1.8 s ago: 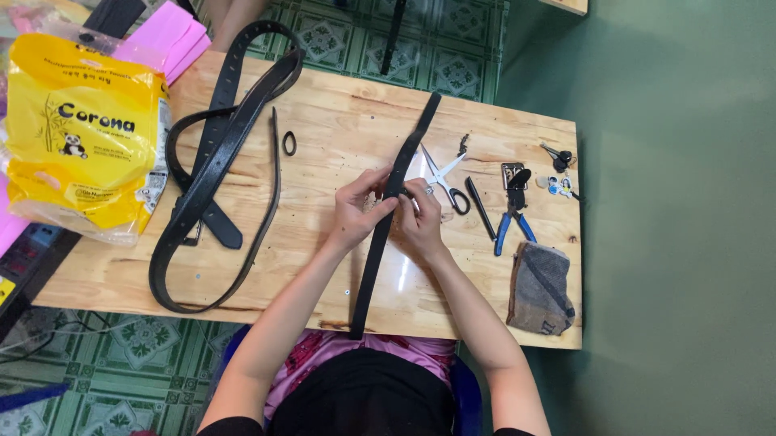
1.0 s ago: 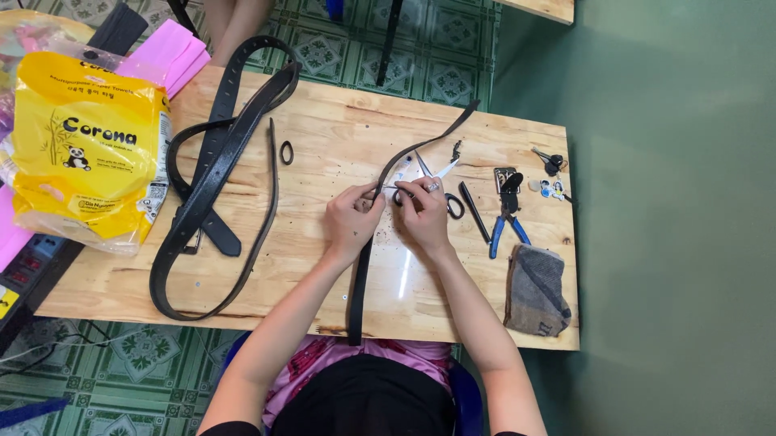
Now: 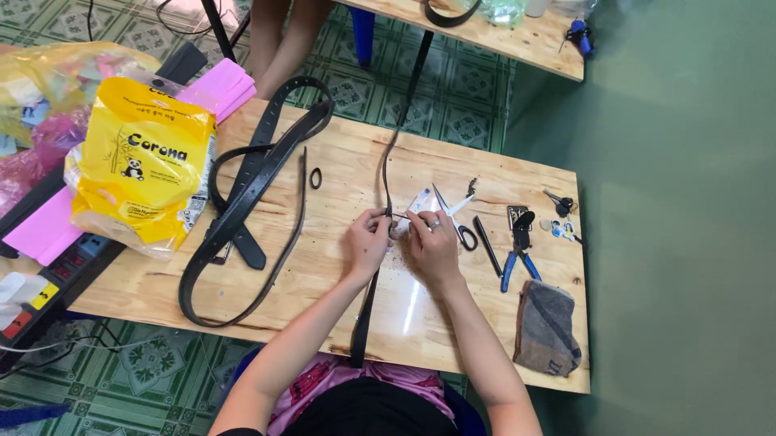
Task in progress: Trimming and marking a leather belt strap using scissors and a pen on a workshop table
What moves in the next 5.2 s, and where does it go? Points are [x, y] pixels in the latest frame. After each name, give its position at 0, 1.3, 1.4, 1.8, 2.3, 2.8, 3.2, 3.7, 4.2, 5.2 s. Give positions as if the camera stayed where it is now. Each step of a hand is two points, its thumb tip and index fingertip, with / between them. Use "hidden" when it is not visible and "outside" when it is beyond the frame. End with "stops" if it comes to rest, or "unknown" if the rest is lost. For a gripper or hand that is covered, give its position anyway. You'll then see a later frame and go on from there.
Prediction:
black leather belt strap: [383, 236] [383, 238] [383, 237] [384, 242] [393, 239] [398, 241] [399, 244] [393, 241] [387, 245] [386, 237]
small green-handled screwdriver: [410, 219] [411, 226] [416, 228] [416, 229] [419, 233] [422, 233] [419, 234] [420, 233] [426, 230] [422, 227]
left hand: [387, 219]/[389, 212] [395, 210]/[395, 213] [393, 210]/[394, 213] [403, 215]/[401, 224] [400, 215]/[402, 218] [413, 227]/[405, 216] [411, 230]/[405, 221] [405, 227]/[404, 220] [397, 223]/[400, 220] [397, 206]/[403, 207]
right hand: [413, 222]/[408, 216] [409, 227]/[405, 223] [406, 227]/[406, 221] [405, 222]/[399, 231] [404, 226]/[404, 230] [411, 230]/[411, 226] [414, 230]/[412, 230] [411, 226]/[409, 226] [411, 227]/[426, 234] [420, 220]/[416, 212]

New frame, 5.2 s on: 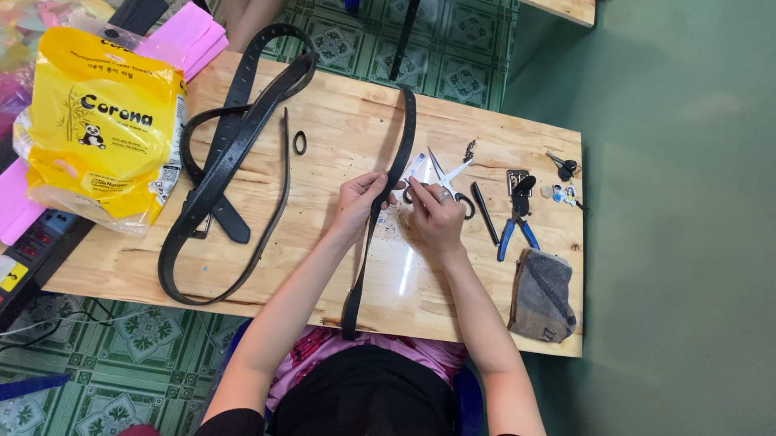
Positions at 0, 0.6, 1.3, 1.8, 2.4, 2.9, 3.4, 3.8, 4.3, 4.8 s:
black leather belt strap: [377, 207] [377, 208] [376, 204] [376, 203] [370, 205] [369, 203] [366, 199] stops
small green-handled screwdriver: [416, 196] [421, 206] [414, 201] [415, 201] [408, 201] [408, 200] [402, 198] [398, 206] [396, 208] [398, 202]
left hand: [389, 173]/[395, 174] [389, 175]/[394, 170] [392, 179]/[397, 170] [391, 185]/[400, 178] [384, 185]/[391, 174] [379, 181]/[386, 172] [381, 180]/[387, 174] [375, 178]/[379, 178] [380, 179]/[383, 180] [378, 181]/[376, 175]
right hand: [414, 189]/[409, 180] [412, 190]/[413, 189] [408, 188]/[409, 188] [401, 194]/[400, 189] [400, 194]/[400, 191] [395, 196]/[401, 191] [397, 198]/[392, 194] [399, 198]/[388, 198] [399, 196]/[385, 206] [400, 194]/[388, 210]

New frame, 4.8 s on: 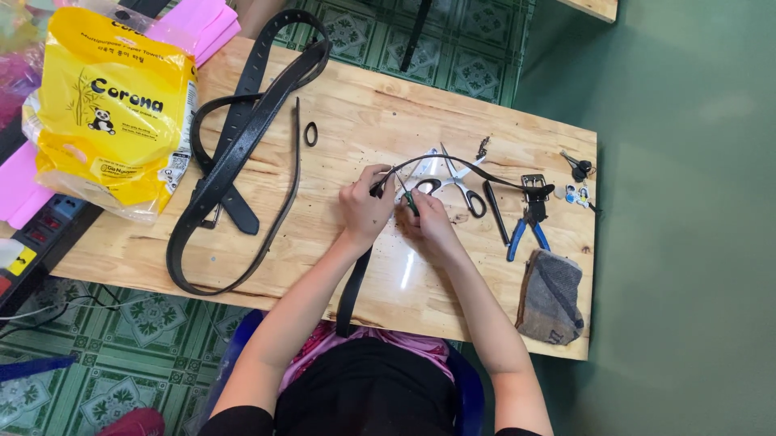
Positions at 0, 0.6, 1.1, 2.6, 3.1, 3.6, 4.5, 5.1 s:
black leather belt strap: [377, 188] [378, 188] [376, 186] [402, 203] [402, 203] [379, 203] [384, 200] [387, 200]
small green-handled screwdriver: [409, 197] [418, 194] [413, 194] [417, 200] [425, 199] [423, 198] [414, 201] [412, 203]
left hand: [390, 175]/[389, 170] [394, 176]/[389, 160] [390, 177]/[385, 158] [405, 199]/[412, 174] [405, 203]/[412, 176] [398, 181]/[392, 163] [393, 166]/[400, 167] [395, 170]/[400, 179]
right hand: [411, 189]/[398, 205] [408, 192]/[415, 185] [407, 192]/[405, 191] [416, 195]/[413, 192] [418, 196]/[418, 194] [414, 194]/[417, 191] [410, 197]/[411, 171] [410, 197]/[398, 180]

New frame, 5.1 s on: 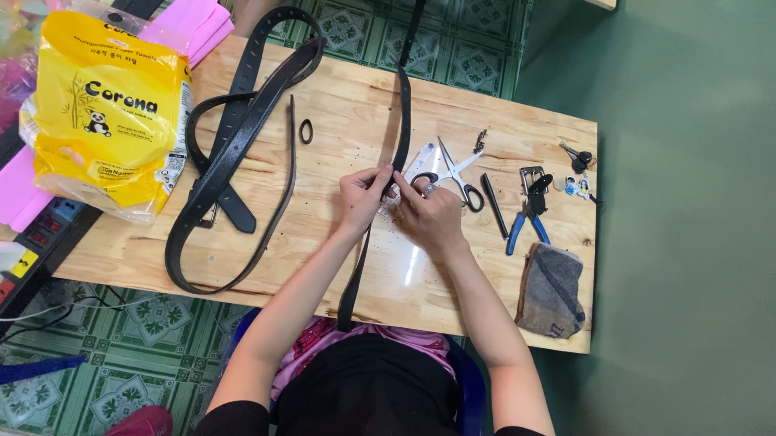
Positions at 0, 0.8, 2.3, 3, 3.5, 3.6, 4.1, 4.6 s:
small green-handled screwdriver: [409, 199] [406, 202] [426, 211] [426, 211] hidden hidden hidden hidden
blue-handled cutting pliers: [526, 220] [526, 220] [579, 219] [518, 220] [421, 183] stops
grey folded cloth: [550, 291] [550, 291] [541, 294] [510, 280] [522, 268] stops
right hand: [405, 193]/[393, 176] [397, 197]/[398, 195] [564, 233]/[582, 219] [506, 228]/[526, 209] [418, 193]/[417, 159] [421, 188]/[418, 161] [419, 189]/[417, 163] [423, 190]/[418, 168]

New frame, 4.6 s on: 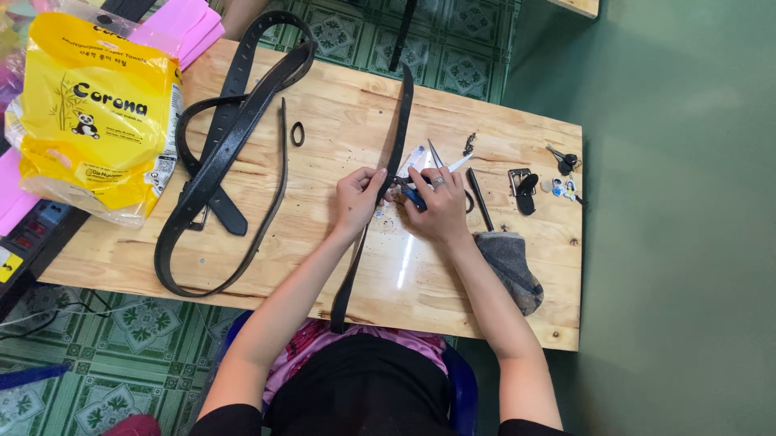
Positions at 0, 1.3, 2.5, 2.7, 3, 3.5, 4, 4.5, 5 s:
blue-handled cutting pliers: [412, 189] [409, 190] [411, 187] [412, 187] [420, 184] [422, 183] [417, 184] [434, 179] [429, 181]
left hand: [385, 170]/[389, 178] [387, 172]/[390, 177] [387, 172]/[391, 177] [388, 170]/[391, 177] [383, 164]/[388, 171] [387, 166]/[392, 174] [387, 166]/[391, 173] [386, 175]/[389, 173] [387, 175]/[378, 158]
right hand: [414, 192]/[409, 171] [407, 195]/[406, 172] [410, 192]/[409, 168] [407, 190]/[410, 171] [417, 184]/[420, 162] [418, 188]/[419, 168] [411, 185]/[417, 167] [425, 180]/[433, 159] [421, 183]/[428, 158]

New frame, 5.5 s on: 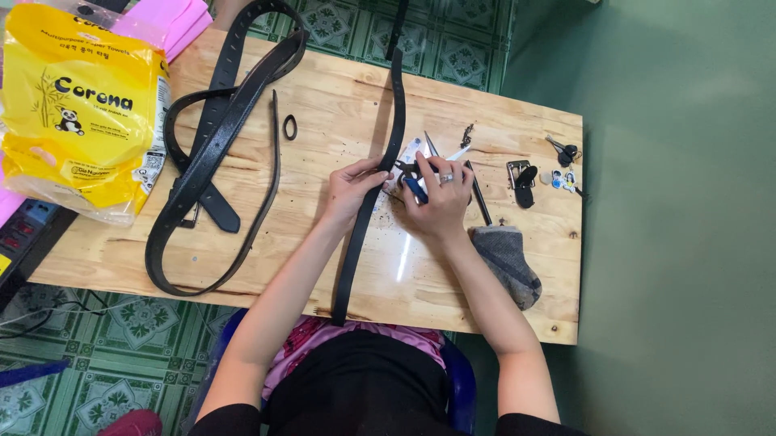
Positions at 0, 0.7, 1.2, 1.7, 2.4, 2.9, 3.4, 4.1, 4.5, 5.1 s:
right hand: [405, 179]/[417, 155] [396, 181]/[407, 158] [401, 178]/[415, 154] [401, 181]/[412, 157] [398, 187]/[406, 167] [406, 178]/[414, 155] [406, 180]/[414, 161] [406, 181]/[416, 162] [411, 179]/[419, 157] [404, 178]/[412, 159]

